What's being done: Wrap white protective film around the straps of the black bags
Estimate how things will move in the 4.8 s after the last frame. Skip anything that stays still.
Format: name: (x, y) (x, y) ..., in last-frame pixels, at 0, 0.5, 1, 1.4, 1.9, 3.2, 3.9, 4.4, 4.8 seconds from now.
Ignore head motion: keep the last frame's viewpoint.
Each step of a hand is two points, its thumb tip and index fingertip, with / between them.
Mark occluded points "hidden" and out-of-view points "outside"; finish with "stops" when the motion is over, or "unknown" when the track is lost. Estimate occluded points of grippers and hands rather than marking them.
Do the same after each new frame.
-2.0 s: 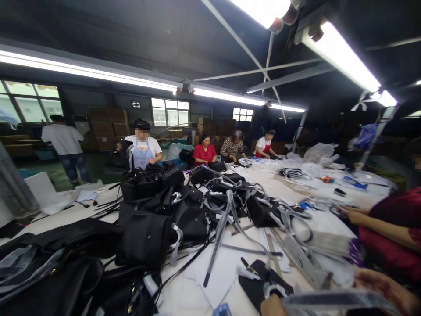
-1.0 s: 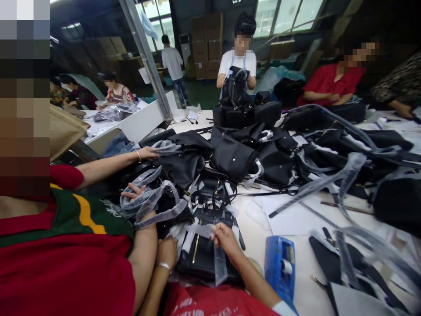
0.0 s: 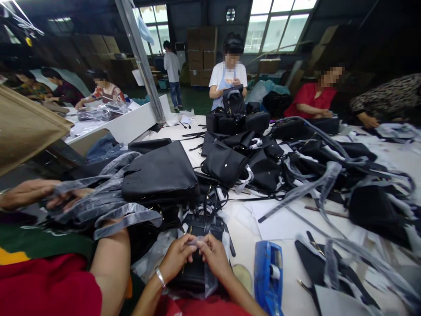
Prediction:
translucent plastic strap sleeve: (197, 242) (185, 242) (186, 244) (188, 244) (178, 251) (183, 242) (182, 244) (184, 231) (183, 225)
left hand: (197, 248)/(198, 245) (184, 241)/(183, 247) (187, 241)/(187, 246) (187, 240)/(189, 242) (180, 250)/(181, 254) (182, 241)/(183, 243) (181, 240)/(181, 246) (178, 229)/(180, 235) (177, 223)/(182, 226)
right hand: (198, 244)/(200, 251) (208, 226)/(214, 230) (216, 216)/(219, 222) (219, 217)/(220, 222) (202, 228)/(207, 231) (188, 239)/(189, 237) (190, 235)/(189, 234) (195, 226)/(195, 224) (196, 224)/(198, 221)

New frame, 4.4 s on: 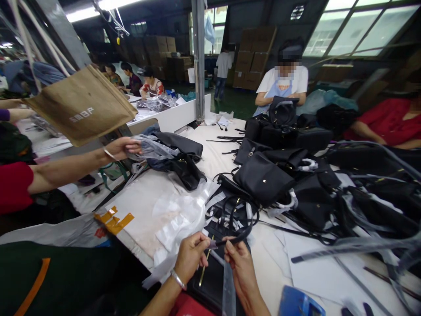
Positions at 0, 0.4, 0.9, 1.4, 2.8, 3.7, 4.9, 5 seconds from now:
translucent plastic strap sleeve: (215, 244) (217, 239) (214, 241) (211, 250) (214, 224) (206, 229) (205, 249) (208, 248)
translucent plastic strap sleeve: (228, 290) (228, 290) (228, 290) (228, 290) (244, 248) (211, 250) hidden hidden
left hand: (210, 239)/(210, 246) (213, 234)/(215, 238) (211, 236)/(212, 243) (209, 244)/(207, 252) (220, 218)/(216, 229) (209, 223)/(206, 229) (205, 243)/(208, 245) (207, 246)/(210, 243)
right hand: (228, 243)/(226, 240) (233, 244)/(233, 239) (228, 240)/(227, 233) (220, 240)/(217, 239) (247, 253)/(244, 244) (216, 243)/(216, 239) (210, 247)/(210, 255) (215, 247)/(216, 256)

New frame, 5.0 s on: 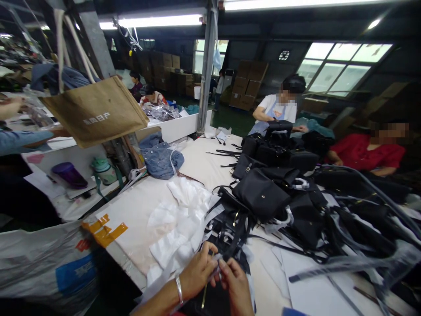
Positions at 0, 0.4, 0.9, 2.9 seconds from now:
translucent plastic strap sleeve: (217, 262) (241, 263) (198, 279) hidden
left hand: (218, 261)/(220, 258) (205, 266)/(204, 263) unknown
right hand: (225, 261)/(224, 271) (282, 264)/(284, 269) (254, 260)/(252, 263) unknown

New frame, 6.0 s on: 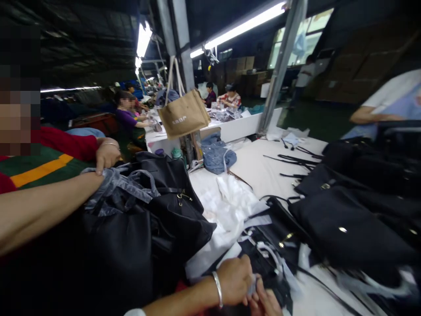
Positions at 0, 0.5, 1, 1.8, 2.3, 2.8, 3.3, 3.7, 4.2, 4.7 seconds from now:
black bag with gold zipper: (263, 272) (263, 272) (284, 298) (292, 291) (295, 283) (299, 284) (295, 284) (293, 286) (294, 286) (297, 288)
translucent plastic strap sleeve: (253, 284) (236, 275) (243, 275) (254, 278) (252, 277) (238, 275) (237, 278) (235, 279) (237, 278) (242, 277)
left hand: (253, 273)/(250, 276) (238, 266)/(236, 272) (244, 266)/(242, 270) (254, 258)/(251, 257) (255, 253)/(253, 254) (259, 251)/(258, 254) (259, 253)/(257, 256) (259, 254)/(257, 257) (260, 257)/(258, 253) (262, 252)/(262, 256)

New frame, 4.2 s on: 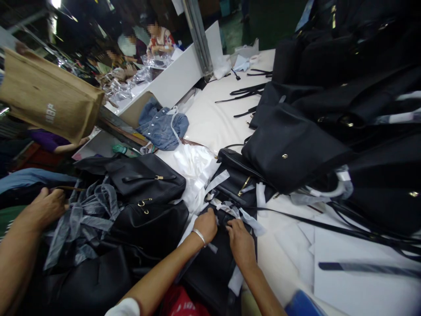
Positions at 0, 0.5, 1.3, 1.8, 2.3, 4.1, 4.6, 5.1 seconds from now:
black bag with gold zipper: (214, 263) (216, 265) (215, 268) (212, 272) (210, 275) hidden hidden hidden
translucent plastic strap sleeve: (193, 255) (197, 252) (195, 261) (194, 263) (223, 280) hidden hidden hidden
black bag with gold zipper: (237, 180) (237, 180) (237, 180) (237, 180) (237, 180) (237, 180) (237, 180) (234, 189)
left hand: (216, 221)/(216, 217) (217, 216)/(218, 219) (225, 224)/(224, 218) (231, 216)/(231, 223) (229, 218)/(229, 222) unknown
right hand: (231, 227)/(227, 225) (232, 228)/(225, 220) (232, 232)/(227, 220) (214, 242)/(218, 235) (211, 304)/(216, 297) unknown

